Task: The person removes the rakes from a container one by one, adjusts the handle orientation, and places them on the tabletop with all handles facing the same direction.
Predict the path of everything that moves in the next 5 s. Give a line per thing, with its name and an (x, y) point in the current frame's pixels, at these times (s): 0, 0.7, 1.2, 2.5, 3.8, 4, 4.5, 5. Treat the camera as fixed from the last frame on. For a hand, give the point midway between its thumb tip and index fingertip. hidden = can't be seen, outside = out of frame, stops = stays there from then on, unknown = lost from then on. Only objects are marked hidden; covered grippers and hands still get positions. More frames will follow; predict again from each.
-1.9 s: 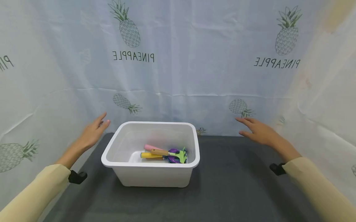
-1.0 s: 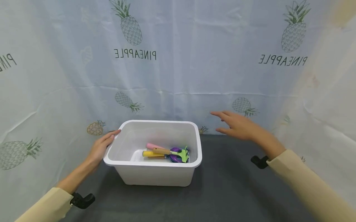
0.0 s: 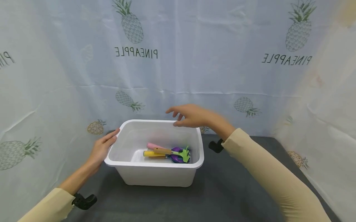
green rake with wooden handle: (173, 153) (173, 153) (173, 153) (172, 153) (165, 145) (165, 143) (168, 131) (183, 119)
right hand: (169, 120) (159, 133) (155, 142) (161, 153) (151, 143) (150, 140) (153, 128) (168, 117)

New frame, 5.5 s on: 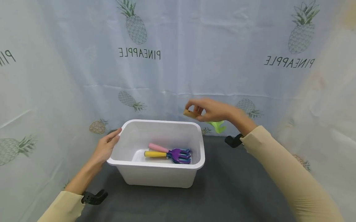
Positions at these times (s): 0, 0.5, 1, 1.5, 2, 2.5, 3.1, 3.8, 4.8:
green rake with wooden handle: (205, 120) (218, 126) (229, 139) (227, 148) (225, 154) stops
right hand: (190, 116) (205, 123) (215, 136) (215, 146) (213, 151) (213, 153) (213, 155) (213, 154) (206, 123)

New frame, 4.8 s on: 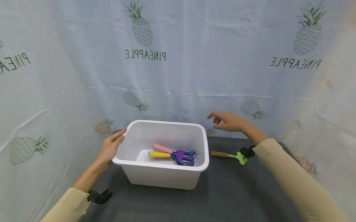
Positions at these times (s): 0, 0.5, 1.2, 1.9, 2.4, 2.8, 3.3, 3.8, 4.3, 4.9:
purple rake with pink handle: (174, 153) (174, 153) (174, 153) (174, 153) (174, 153) (173, 157) (171, 163) (171, 163) (170, 156) (169, 148)
right hand: (211, 124) (186, 117) (163, 125) (157, 140) (159, 146) (157, 149) (156, 158) (154, 161) (153, 154) (153, 145)

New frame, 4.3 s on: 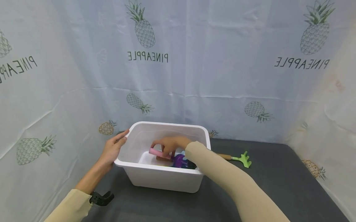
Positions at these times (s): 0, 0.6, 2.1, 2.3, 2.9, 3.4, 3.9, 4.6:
purple rake with pink handle: (172, 158) (172, 150) (181, 129) (189, 126) (218, 129) (234, 136) (243, 146) (248, 164)
right hand: (155, 155) (155, 147) (161, 126) (169, 122) (197, 124) (215, 130) (227, 141) (232, 160)

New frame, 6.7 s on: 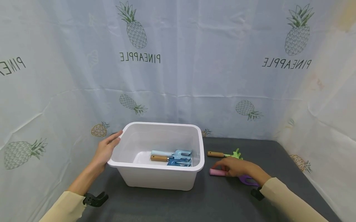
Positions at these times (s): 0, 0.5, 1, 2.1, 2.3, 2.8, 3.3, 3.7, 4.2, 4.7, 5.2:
right hand: (219, 174) (218, 164) (207, 135) (179, 131) (177, 130) (167, 133) (158, 136) (158, 145) (157, 150) (157, 152) (158, 155)

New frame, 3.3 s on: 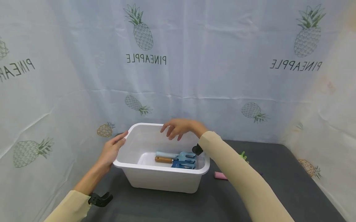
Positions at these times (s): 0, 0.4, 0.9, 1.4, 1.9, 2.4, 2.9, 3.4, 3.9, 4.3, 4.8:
light blue rake: (176, 155) (176, 155) (176, 155) (176, 155) (176, 156) (175, 156) (175, 156) (173, 153) (173, 151) (173, 148) (174, 145)
right hand: (163, 138) (163, 146) (161, 152) (162, 154) (163, 157) (162, 157) (161, 156) (160, 150) (159, 147) (159, 145) (159, 141)

